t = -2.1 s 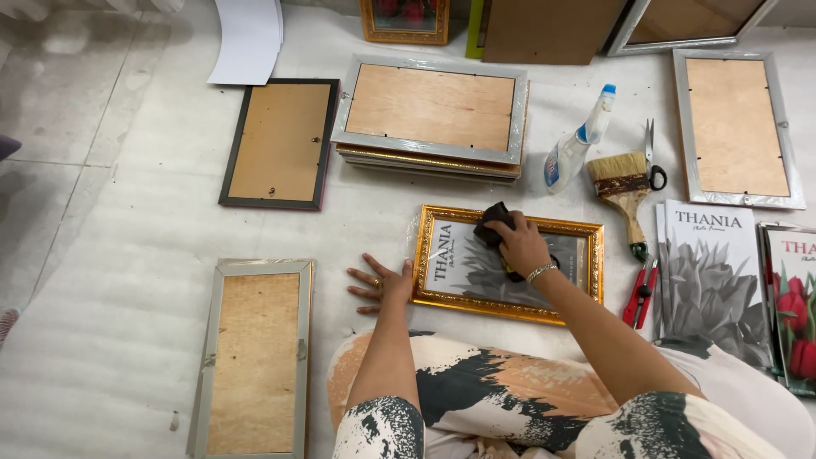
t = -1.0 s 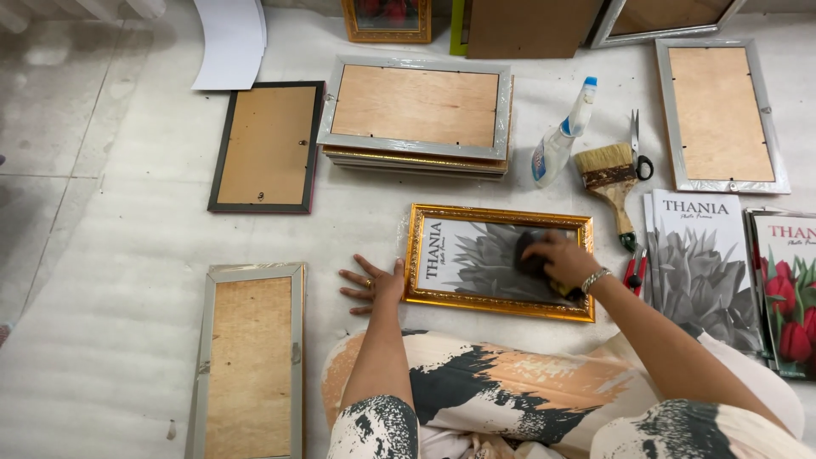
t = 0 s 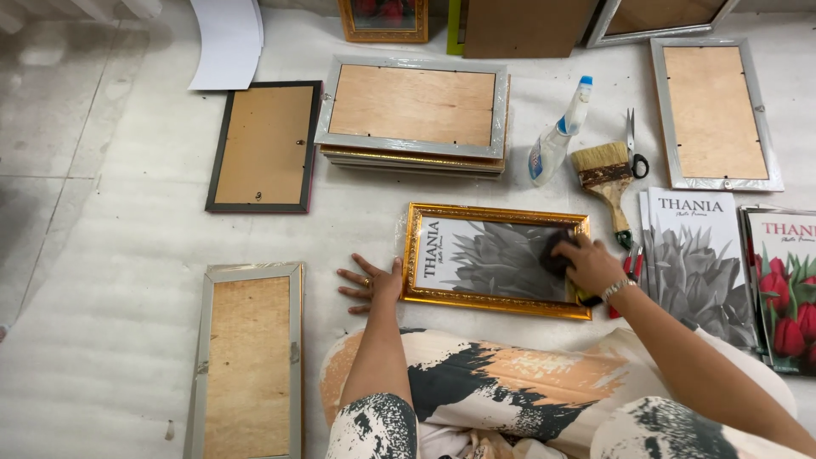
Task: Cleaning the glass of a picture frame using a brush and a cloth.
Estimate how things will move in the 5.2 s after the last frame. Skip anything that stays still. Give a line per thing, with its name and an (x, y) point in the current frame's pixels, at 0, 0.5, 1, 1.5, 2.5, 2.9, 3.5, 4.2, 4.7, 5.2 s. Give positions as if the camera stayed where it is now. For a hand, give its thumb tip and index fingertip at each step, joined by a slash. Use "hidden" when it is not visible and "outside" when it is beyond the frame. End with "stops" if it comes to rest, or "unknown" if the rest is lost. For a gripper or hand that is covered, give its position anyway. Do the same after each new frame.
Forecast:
dark cleaning cloth: (558, 252) (563, 227) (548, 278) (500, 288) (471, 220) (435, 240) (423, 262) (427, 279) (428, 262) (481, 230)
right hand: (570, 268)/(560, 252) (574, 243)/(564, 226) (561, 286)/(541, 270) (519, 299)/(497, 285) (478, 241)/(467, 222) (453, 255)/(437, 243) (444, 266)/(424, 257) (449, 288)/(431, 277) (447, 273)/(430, 258) (492, 251)/(478, 232)

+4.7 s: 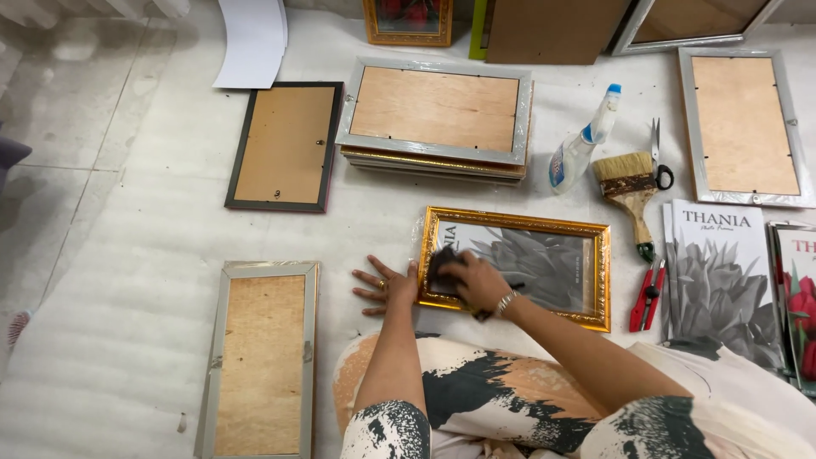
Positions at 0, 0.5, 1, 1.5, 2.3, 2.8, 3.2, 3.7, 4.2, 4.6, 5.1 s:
dark cleaning cloth: (444, 270) (498, 240) (547, 234) (470, 295) (536, 295) (547, 289) (580, 243) (572, 302) (574, 231) (564, 305) (533, 266)
right hand: (462, 283)/(446, 267) (509, 262)/(495, 242) (557, 252)/(542, 232) (489, 309)/(470, 297) (559, 306)/(534, 292) (568, 300)/(547, 282) (597, 260)/(580, 242) (598, 313)/(575, 300) (588, 246)/(577, 228) (586, 312)/(559, 291) (552, 279)/(536, 261)

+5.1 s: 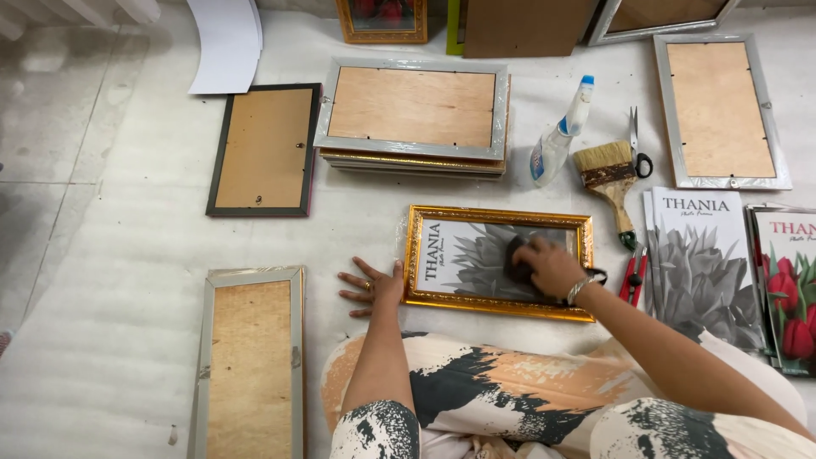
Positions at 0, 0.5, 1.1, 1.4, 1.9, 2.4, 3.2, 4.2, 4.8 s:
dark cleaning cloth: (519, 260) (514, 216) (471, 217) (427, 289) (427, 229) (438, 224) (496, 223) (535, 260) (554, 287)
right hand: (538, 273)/(522, 256) (518, 242)/(506, 220) (480, 237)/(467, 221) (448, 299)/(428, 288) (440, 249)/(426, 232) (453, 239)/(437, 225) (508, 245)/(490, 224) (556, 271)/(534, 256) (577, 298)/(556, 280)

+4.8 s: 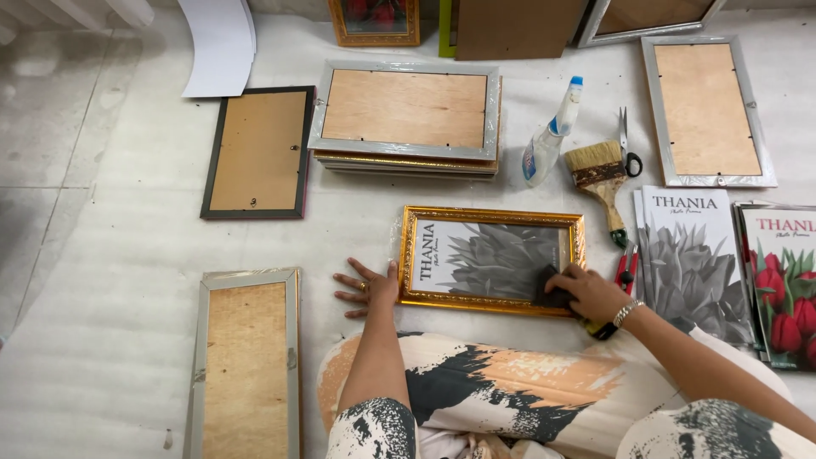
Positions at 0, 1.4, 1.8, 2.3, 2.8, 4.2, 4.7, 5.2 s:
dark cleaning cloth: (549, 288) (433, 273) (513, 289) (530, 288) (460, 286) (570, 278) (493, 261) (474, 253)
left hand: (389, 260)/(347, 260) (453, 273)/(433, 261) (513, 304)/(520, 294) (541, 295)/(531, 285) (462, 304)/(468, 285) (572, 281)/(575, 274) (500, 271)/(493, 252) (483, 256)/(472, 244)
right hand: (572, 299)/(551, 281) (460, 288)/(457, 251) (621, 281)/(618, 256) (602, 265)/(598, 252) (585, 274)/(581, 260) (599, 267)/(585, 249) stops

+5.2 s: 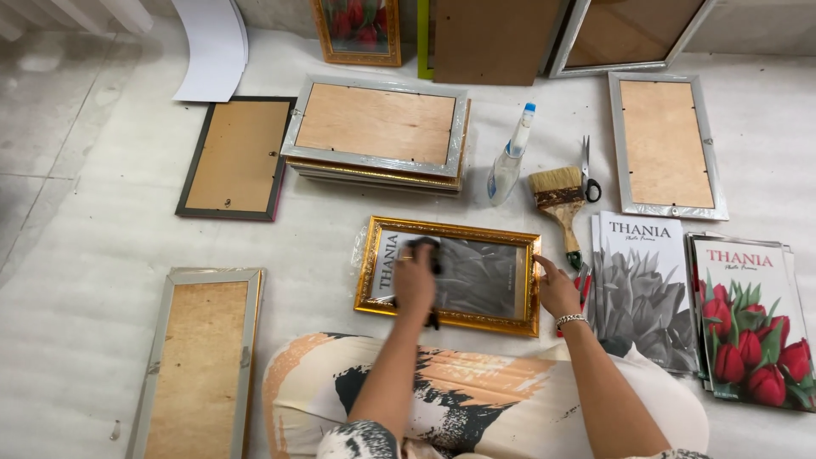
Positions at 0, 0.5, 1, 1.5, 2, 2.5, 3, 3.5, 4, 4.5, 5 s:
dark cleaning cloth: (425, 258) (519, 269) (398, 240) (502, 249) (419, 235) (490, 245) (458, 246) (405, 253) (518, 281) (402, 271) (463, 293)
left hand: (432, 261)/(424, 249) (519, 286)/(530, 266) (408, 248)/(398, 234) (498, 266)/(510, 245) (426, 245)/(418, 233) (487, 256)/(503, 241) (467, 241)/(447, 242) (410, 272)/(416, 245) (512, 301)/(528, 282) (409, 283)/(404, 270) (451, 304)/(468, 291)

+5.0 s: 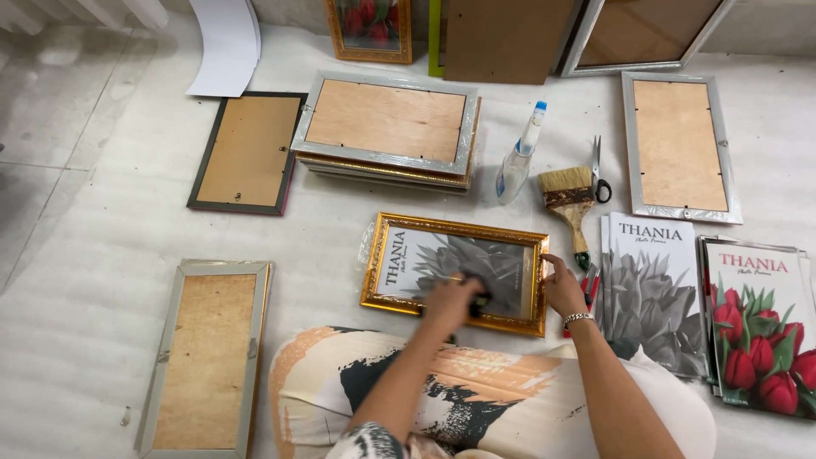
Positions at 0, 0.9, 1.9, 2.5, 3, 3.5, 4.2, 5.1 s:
dark cleaning cloth: (471, 292) (499, 300) (439, 264) (510, 264) (427, 230) (476, 238) (534, 270) (488, 287)
left hand: (458, 303)/(475, 291) (483, 308)/(502, 296) (438, 281)/(447, 264) (507, 271)/(512, 260) (435, 245)/(424, 230) (474, 255)/(483, 240) (524, 284)/(539, 267) (493, 287)/(494, 281)

